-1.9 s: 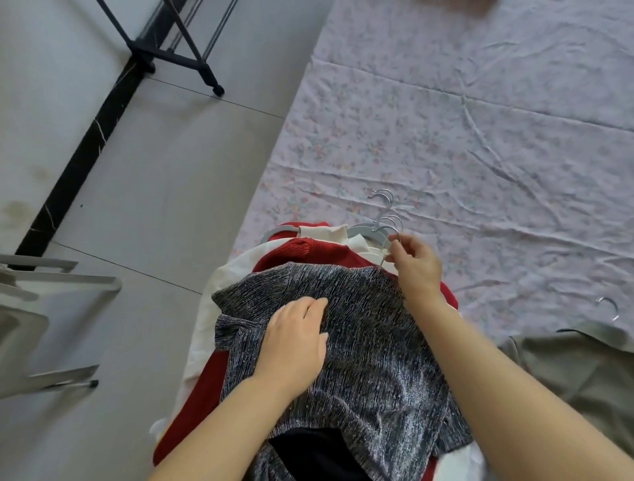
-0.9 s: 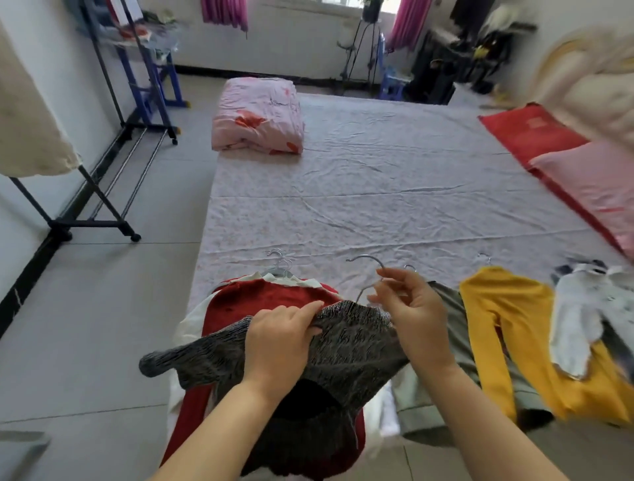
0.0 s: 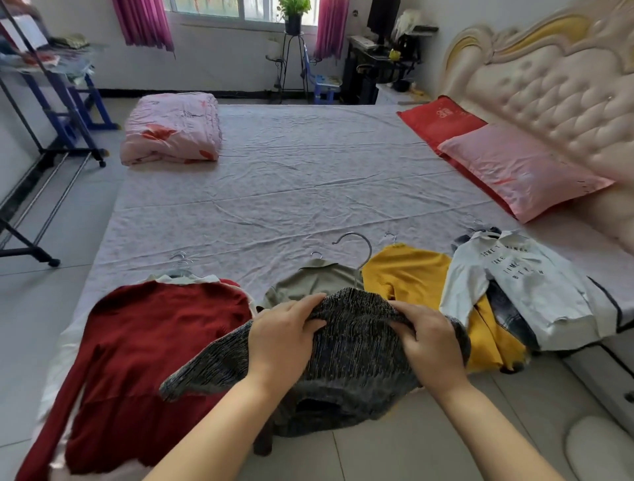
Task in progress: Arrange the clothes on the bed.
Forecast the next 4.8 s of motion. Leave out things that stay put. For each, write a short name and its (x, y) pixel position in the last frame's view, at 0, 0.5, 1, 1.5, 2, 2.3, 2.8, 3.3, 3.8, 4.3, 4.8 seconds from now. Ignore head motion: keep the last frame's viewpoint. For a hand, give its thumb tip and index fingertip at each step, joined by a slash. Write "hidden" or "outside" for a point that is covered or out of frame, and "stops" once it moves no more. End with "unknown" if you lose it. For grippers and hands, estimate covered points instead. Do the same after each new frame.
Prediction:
gray speckled short-sleeve top on hanger: (332, 362) (352, 329) (339, 304) (333, 299) (327, 299) stops
dark red ribbed sweater on hanger: (139, 367) (139, 367) (139, 367) (139, 367) (139, 367) (139, 367) (139, 367) (139, 367) (139, 367) (139, 367) (177, 361)
left hand: (322, 323)/(321, 297) (342, 287)/(340, 269) (328, 253)/(326, 243) (310, 249)/(304, 239) (306, 258)/(299, 248) (302, 250)/(293, 239) (277, 255)/(266, 241) (196, 279)/(186, 261) (105, 307)/(103, 289) (126, 302)/(125, 289) (143, 303)/(142, 291)
right hand: (389, 323)/(384, 303) (394, 292)/(388, 281) (368, 259)/(364, 254) (342, 251)/(341, 245) (336, 261)/(335, 258) (329, 251)/(327, 247) (316, 252)/(312, 245) (248, 277)/(247, 270) (171, 301)/(175, 293) (174, 285)/(175, 285) (186, 280)/(189, 280)

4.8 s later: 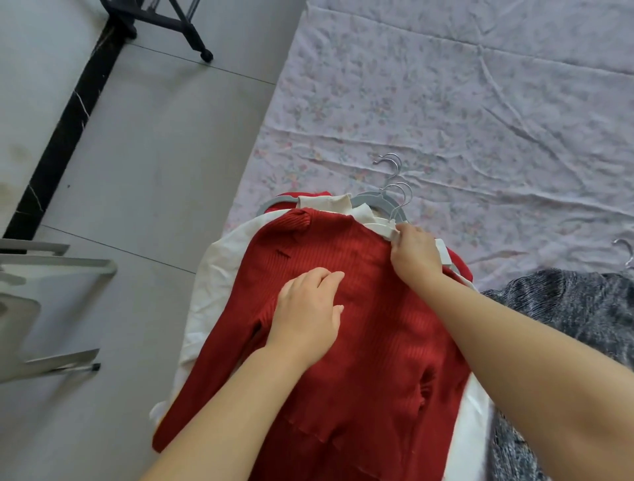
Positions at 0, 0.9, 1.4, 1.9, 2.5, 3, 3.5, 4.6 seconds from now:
dark red ribbed sweater on hanger: (342, 352) (376, 450) outside outside outside outside outside outside
left hand: (343, 298)/(342, 262) (478, 392)/(489, 313) unknown
right hand: (399, 237)/(399, 232) (502, 414)/(536, 423) unknown

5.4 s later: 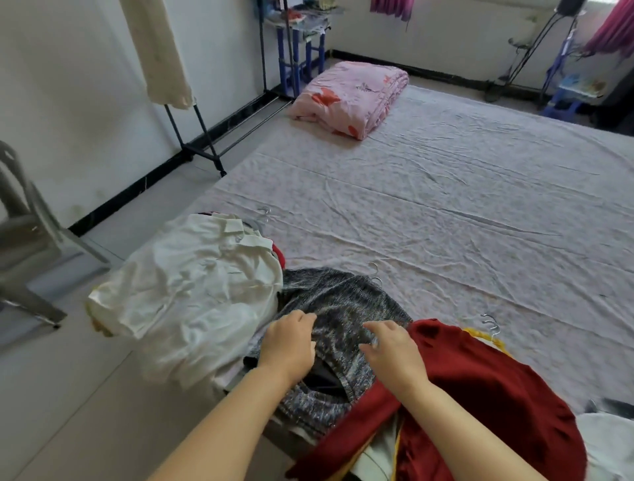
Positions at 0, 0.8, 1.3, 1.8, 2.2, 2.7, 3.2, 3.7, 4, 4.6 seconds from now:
plain white collared shirt on hanger: (193, 298) (193, 298) (193, 298) (193, 298) (211, 295) (192, 272) (159, 257) (108, 424) outside outside
left hand: (316, 333)/(315, 306) (131, 281)/(143, 265) (150, 232)/(160, 222) (192, 231)/(202, 223) (196, 236)/(206, 230) (189, 211)/(201, 201) (159, 195)/(176, 199) (75, 416)/(118, 412) outside unknown
right hand: (360, 339)/(363, 316) (183, 283)/(196, 269) (204, 233)/(210, 228) (243, 229)/(251, 226) (254, 232)/(257, 232) (220, 220)/(222, 216) (171, 210)/(172, 208) (115, 427)/(126, 435) outside unknown

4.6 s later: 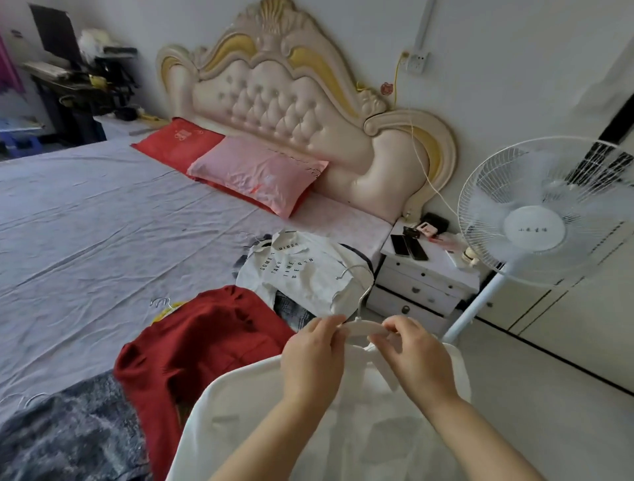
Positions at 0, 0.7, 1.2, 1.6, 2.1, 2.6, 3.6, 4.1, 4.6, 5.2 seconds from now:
plain white collared shirt on hanger: (347, 422) (371, 288) (336, 252) (312, 250) (302, 273) (298, 279) stops
left hand: (339, 325)/(343, 311) (360, 215)/(354, 205) (316, 195)/(311, 185) (284, 199)/(277, 191) (274, 222)/(261, 216) (259, 226)/(243, 221) outside outside unknown
right hand: (371, 333)/(381, 331) (374, 213)/(380, 209) (329, 188)/(333, 185) (294, 193)/(297, 190) (278, 221)/(274, 219) (266, 224)/(258, 221) outside outside outside outside

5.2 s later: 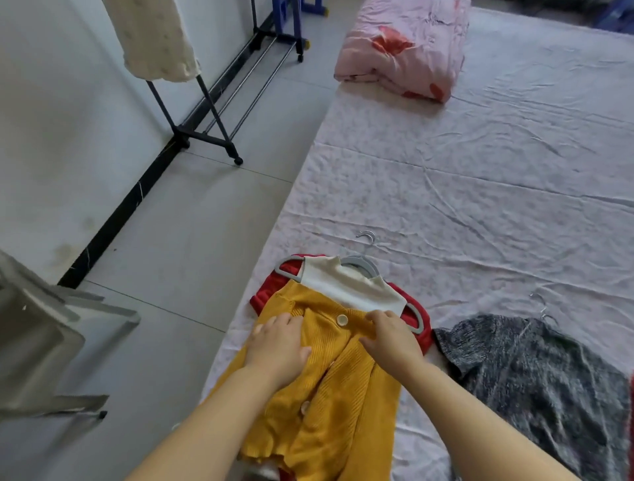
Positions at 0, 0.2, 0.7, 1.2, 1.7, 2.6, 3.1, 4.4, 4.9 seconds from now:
yellow buttoned knit top with white neck on hanger: (322, 372) (322, 372) (333, 369) (334, 366) (332, 417) outside outside outside outside
left hand: (315, 338)/(304, 307) (325, 313)/(317, 289) (326, 299)/(320, 282) (347, 278)/(349, 256) (353, 366)/(363, 338) unknown
right hand: (361, 333)/(366, 315) (360, 300)/(368, 283) (366, 269)/(370, 264) (363, 295)/(366, 287) (393, 387)/(399, 379) unknown

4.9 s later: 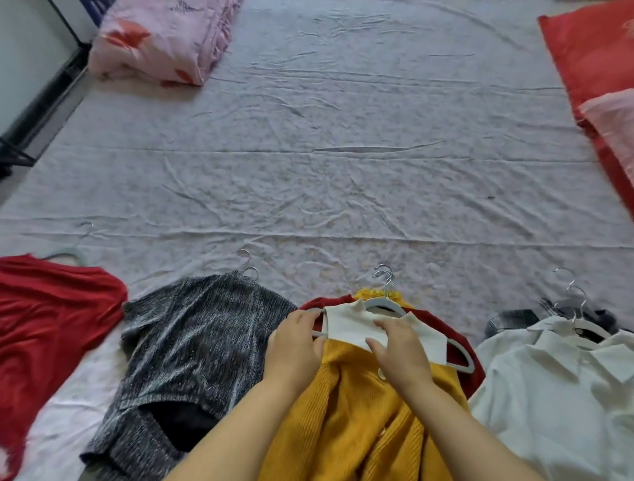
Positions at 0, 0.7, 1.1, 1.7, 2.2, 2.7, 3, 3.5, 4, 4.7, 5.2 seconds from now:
gray speckled short-sleeve top on hanger: (193, 367) (193, 367) (193, 367) (234, 343) (219, 349) (190, 365) (145, 374) outside hidden outside outside
olive green collared shirt on hanger: hidden hidden hidden hidden (224, 284) (203, 298) (158, 299) outside hidden hidden outside
left hand: (324, 330)/(319, 305) (154, 331)/(161, 307) (174, 300)/(178, 283) (216, 274)/(222, 264) (204, 291)/(215, 278) (191, 310)/(188, 281) (157, 316)/(162, 290) outside outside unknown
right hand: (365, 333)/(373, 314) (223, 320)/(236, 306) (238, 282)/(246, 277) (252, 263)/(254, 261) (246, 264)/(244, 254) (193, 270)/(192, 270) (136, 270)/(129, 273) outside unknown

